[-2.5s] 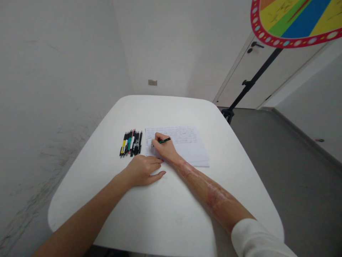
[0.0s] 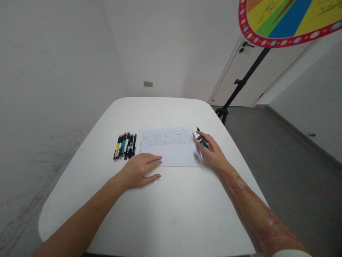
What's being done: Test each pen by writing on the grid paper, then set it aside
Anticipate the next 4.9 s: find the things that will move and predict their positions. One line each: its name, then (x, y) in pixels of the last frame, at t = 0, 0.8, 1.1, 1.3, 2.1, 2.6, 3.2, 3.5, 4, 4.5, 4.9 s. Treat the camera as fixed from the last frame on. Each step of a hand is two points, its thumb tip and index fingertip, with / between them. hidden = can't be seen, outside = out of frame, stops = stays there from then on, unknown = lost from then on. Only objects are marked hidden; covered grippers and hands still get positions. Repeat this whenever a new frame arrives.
black click pen: (135, 144) (135, 144) (135, 144) (134, 144) (137, 144) (141, 141) (164, 156) (165, 156) (160, 152) stops
left hand: (159, 175)/(162, 164) (157, 166)/(156, 162) (137, 147)/(133, 149) (134, 147)/(130, 149) (136, 149)/(132, 151) (139, 146)/(136, 150) (160, 160)/(157, 161) (161, 160)/(158, 161) (156, 155)/(155, 149) (159, 159)/(158, 154) (158, 157)/(157, 155)
right hand: (200, 146)/(195, 133) (198, 144)/(195, 138) (198, 144)/(197, 137) (199, 145)/(197, 137) (198, 144)/(197, 137) (200, 141)/(198, 135) (177, 144)/(177, 147) (178, 144)/(179, 147) (176, 150)/(175, 148) (175, 150)/(175, 150) (174, 152)/(174, 152)

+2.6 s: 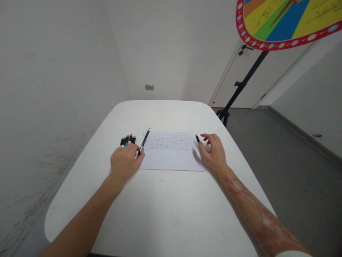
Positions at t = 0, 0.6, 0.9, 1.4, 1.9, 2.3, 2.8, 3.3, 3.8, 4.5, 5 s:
black click pen: (143, 143) (166, 158) (166, 158) (161, 154) (162, 157) (163, 156) (162, 159) (162, 159) (163, 159) (159, 158) (159, 157)
left hand: (141, 149)/(138, 153) (162, 163)/(158, 163) (162, 163)/(159, 163) (157, 157)/(157, 152) (160, 161)/(159, 156) (159, 159)/(159, 158) (161, 161)/(160, 158) (161, 162)/(160, 160) (162, 162)/(161, 161) (161, 160)/(159, 160) (159, 159)/(158, 159)
right hand: (201, 143)/(199, 137) (178, 146)/(179, 150) (179, 146)/(180, 150) (177, 152)/(177, 150) (176, 153)/(176, 152) (175, 154)/(175, 154) (173, 156)/(171, 154) (172, 157)/(171, 156) (171, 159)/(169, 157) (176, 153)/(174, 152) (177, 155)/(172, 155)

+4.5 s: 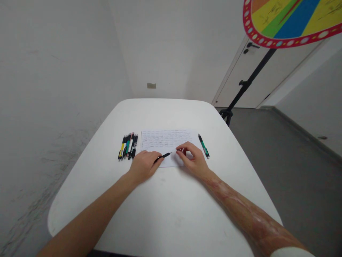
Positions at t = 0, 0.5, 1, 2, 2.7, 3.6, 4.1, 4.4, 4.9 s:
black click pen: (161, 157) (161, 156) (161, 157) (152, 153) (151, 164) (155, 165) stops
thin ink refill: hidden hidden hidden (177, 148) (172, 153) (164, 151) (163, 157) stops
small pen spring: hidden hidden hidden hidden hidden (182, 144) (171, 155) stops
left hand: (163, 158)/(161, 158) (161, 157)/(160, 157) (162, 158)/(160, 158) (154, 152)/(151, 156) (155, 153)/(149, 159) (157, 158)/(156, 162) (161, 164)/(157, 170) (164, 164)/(157, 168) (153, 155)/(150, 156)
right hand: (178, 152)/(177, 151) (179, 154)/(174, 154) (177, 155)/(175, 150) (189, 146)/(189, 150) (184, 149)/(183, 153) (188, 146)/(186, 148) (174, 157)/(175, 160) (173, 158)/(175, 161) (190, 142)/(189, 147)

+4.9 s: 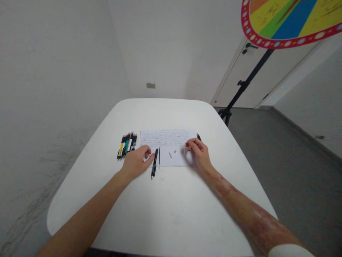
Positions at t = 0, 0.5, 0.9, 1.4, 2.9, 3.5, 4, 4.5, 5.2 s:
black click pen: (154, 163) (154, 163) (154, 163) (154, 163) (154, 163) (154, 163) (154, 163) (153, 164) (156, 153)
thin ink refill: (160, 157) (160, 157) (160, 156) (162, 154) (168, 155) (169, 155) (170, 157) (174, 146) (179, 145)
left hand: (153, 154)/(149, 155) (153, 154)/(150, 154) (160, 156)/(156, 158) (163, 157)/(159, 157) (159, 157)/(161, 158) (161, 157)/(163, 158) (163, 159)/(165, 159) (158, 152)/(152, 153) (158, 153)/(157, 152)
right hand: (189, 141)/(187, 146) (186, 143)/(186, 147) (172, 158)/(167, 152) (172, 160)/(169, 157) (179, 151)/(179, 151) (177, 153)/(177, 153) (177, 155)/(175, 153) (186, 145)/(184, 146) (191, 141)/(189, 143)

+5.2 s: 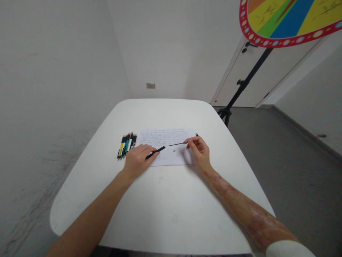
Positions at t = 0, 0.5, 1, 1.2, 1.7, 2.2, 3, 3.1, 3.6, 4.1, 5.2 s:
black click pen: (155, 152) (155, 151) (155, 151) (156, 151) (162, 155) (163, 156) (164, 155) stops
left hand: (157, 152)/(156, 151) (156, 151)/(156, 150) (156, 151)/(156, 150) (157, 151)/(156, 151) (164, 157)/(161, 155) (165, 159)/(162, 157) (164, 158)/(163, 155) (164, 157)/(163, 155) (164, 157)/(162, 154) (165, 158)/(162, 156) (164, 156)/(162, 153)
right hand: (189, 140)/(188, 142) (189, 140)/(188, 143) (190, 140)/(189, 142) (188, 141)/(187, 143) (177, 151)/(177, 153) (175, 152)/(176, 154) (175, 152)/(176, 153) stops

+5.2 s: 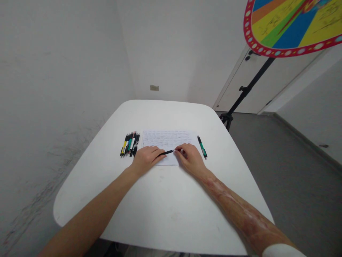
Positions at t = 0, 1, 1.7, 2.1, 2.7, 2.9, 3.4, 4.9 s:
black click pen: (164, 153) (167, 155) (169, 156) (169, 158) (171, 158) (170, 155) (167, 155) (183, 135)
left hand: (166, 156)/(164, 153) (167, 158)/(164, 155) (168, 159)/(167, 157) (169, 160)/(167, 158) (168, 160)/(167, 158) (168, 160)/(166, 155) (167, 157)/(164, 156) (159, 173)/(163, 167)
right hand: (176, 152)/(175, 152) (175, 154)/(174, 154) (176, 154)/(179, 161) (176, 155)/(179, 161) (175, 154)/(181, 162) (181, 149)/(185, 159) (173, 156)/(167, 153) (191, 126)/(186, 138)

